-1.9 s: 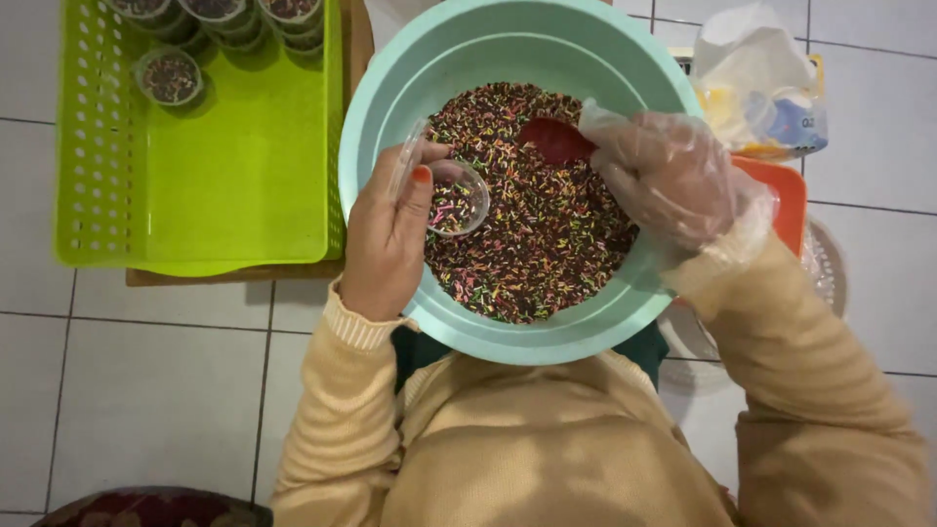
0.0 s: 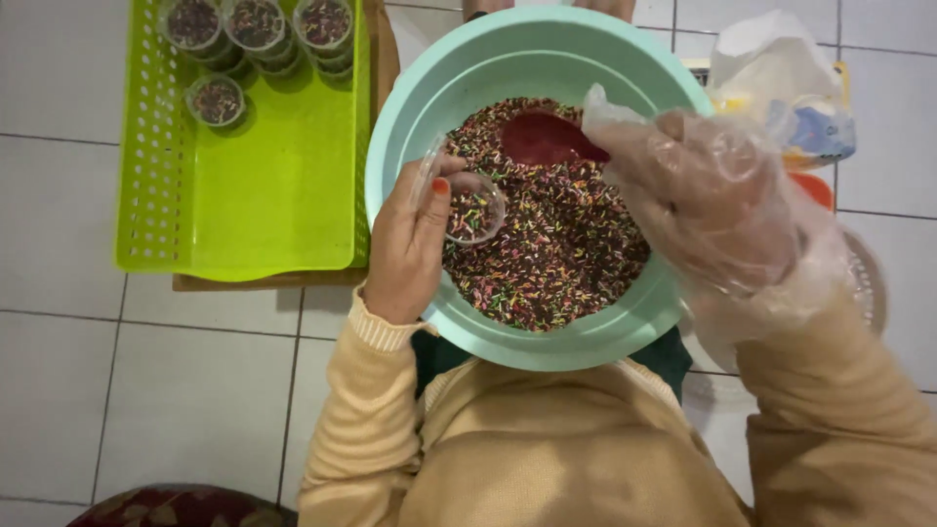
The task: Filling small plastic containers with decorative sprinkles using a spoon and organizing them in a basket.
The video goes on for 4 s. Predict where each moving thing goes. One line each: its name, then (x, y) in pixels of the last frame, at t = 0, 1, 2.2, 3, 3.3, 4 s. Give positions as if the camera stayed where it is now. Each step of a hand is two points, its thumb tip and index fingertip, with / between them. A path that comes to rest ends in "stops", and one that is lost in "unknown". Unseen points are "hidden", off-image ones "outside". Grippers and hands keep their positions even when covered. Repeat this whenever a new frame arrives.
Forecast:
dark red plastic spoon: (549, 139) (583, 201) (588, 198) stops
left hand: (444, 184)/(463, 161) (446, 202)/(463, 181) (443, 197)/(467, 178) stops
right hand: (625, 149)/(593, 136) (631, 222)/(614, 188) (620, 212)/(607, 189) stops

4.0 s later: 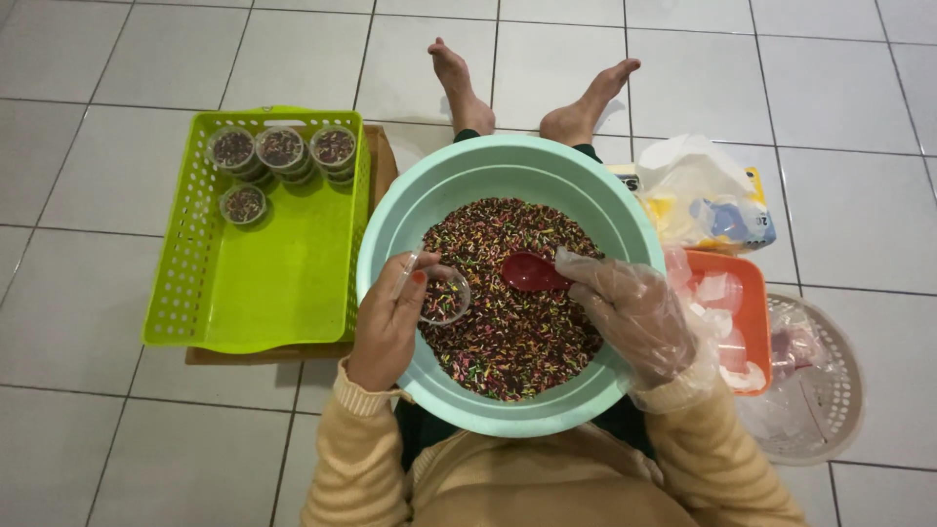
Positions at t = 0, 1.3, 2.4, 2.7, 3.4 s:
dark red plastic spoon: (536, 274) (547, 222) (519, 222) (526, 235) (498, 226)
left hand: (414, 271)/(438, 258) (415, 260)/(438, 243) (419, 262)/(426, 223) (422, 264)/(437, 240) (419, 263)/(438, 239)
right hand: (565, 283)/(551, 265) (563, 224)/(563, 232) (585, 215)/(560, 215) (550, 251)/(526, 239) (552, 250)/(541, 276)

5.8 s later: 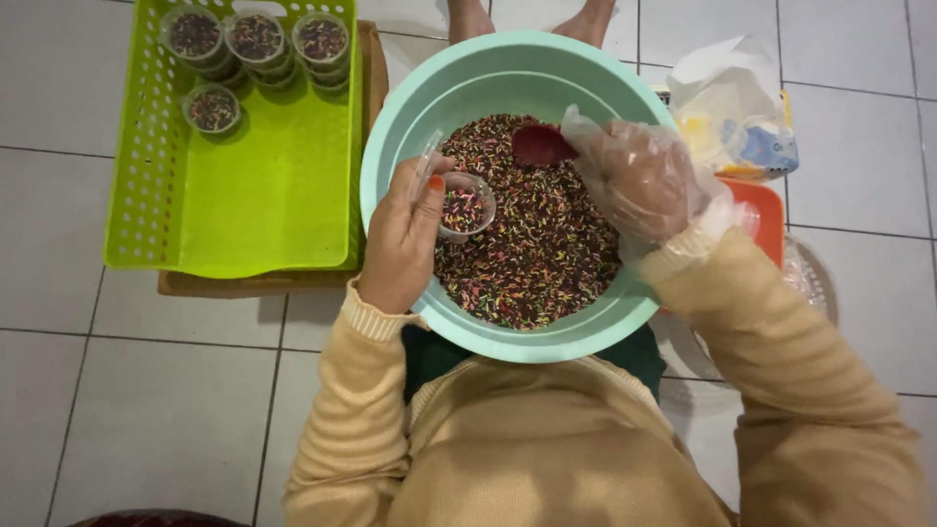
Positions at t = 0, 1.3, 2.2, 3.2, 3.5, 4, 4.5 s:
dark red plastic spoon: (545, 146) (559, 172) (539, 149) (535, 143) (543, 167) (532, 159) (530, 148)
right hand: (572, 130)/(577, 156) (549, 161)/(527, 147) (617, 158)/(613, 183) (596, 169)/(568, 149) (583, 172)/(563, 158) (600, 166)/(552, 155) (608, 143)/(592, 152)

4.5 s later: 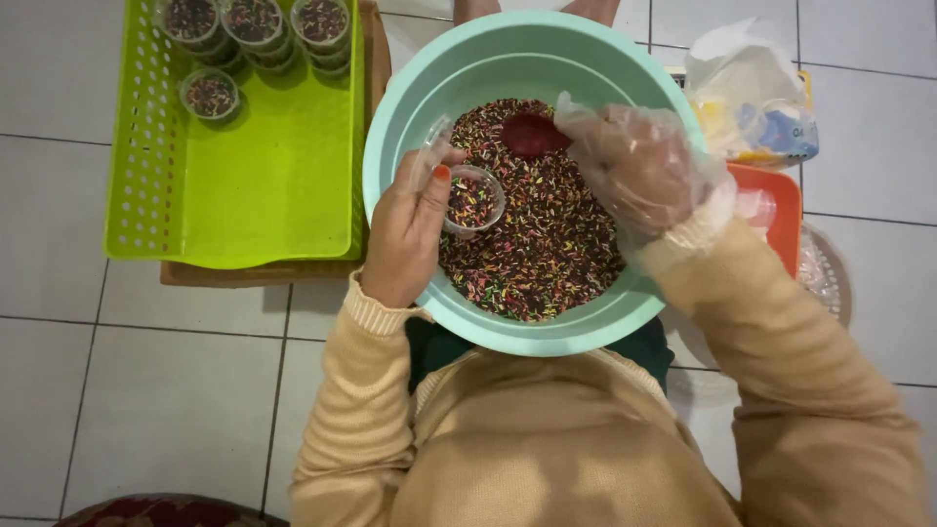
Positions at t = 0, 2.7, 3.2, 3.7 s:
dark red plastic spoon: (536, 136) (579, 182) (543, 188) (575, 160)
left hand: (444, 174)/(458, 141) (454, 163)/(463, 131) (459, 165)/(473, 155) (461, 164)/(470, 156)
right hand: (618, 131)/(600, 140) (617, 175)/(600, 170) (614, 207)/(609, 227) (610, 149)/(607, 144)

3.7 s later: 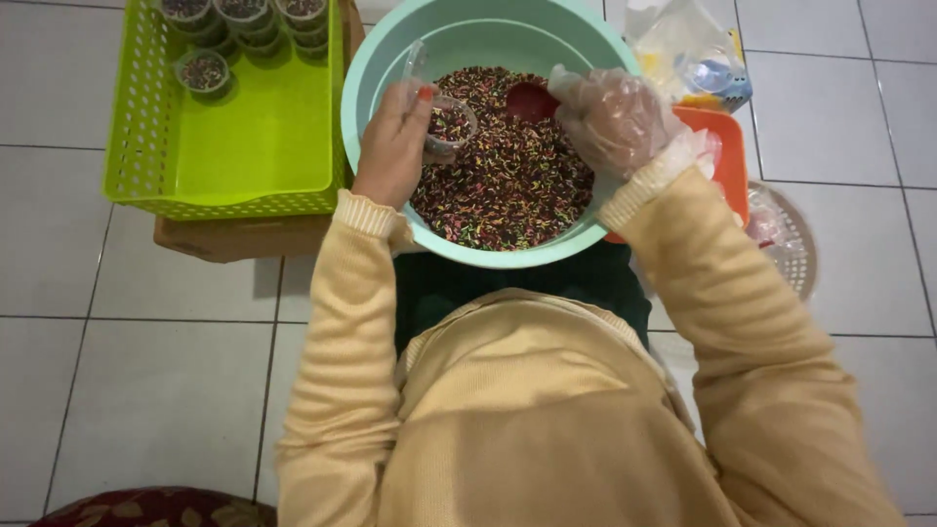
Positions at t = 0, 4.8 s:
right hand: (561, 86)/(560, 87) (547, 98)/(535, 108)

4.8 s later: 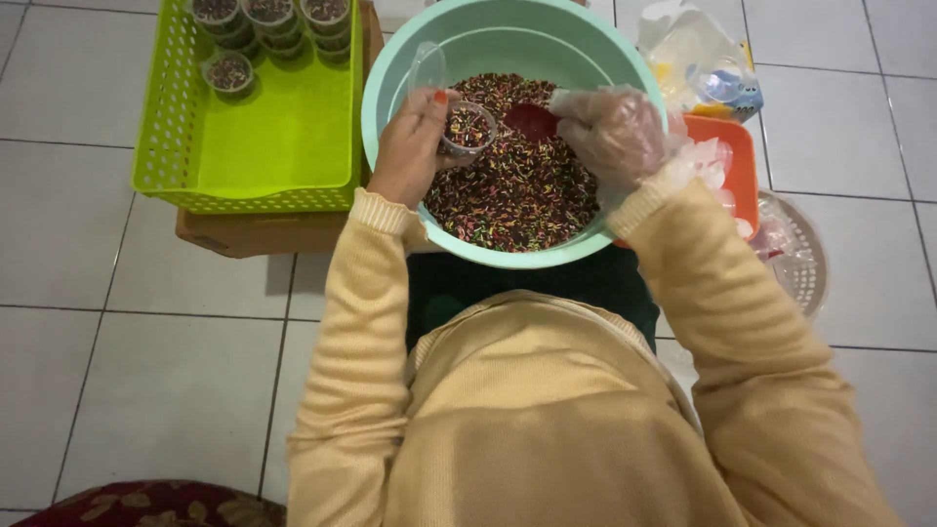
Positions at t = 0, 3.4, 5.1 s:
dark red plastic spoon: (534, 122) (487, 93) (478, 123)
right hand: (561, 104)/(550, 114) (590, 68)/(523, 90) (587, 108)/(514, 112)

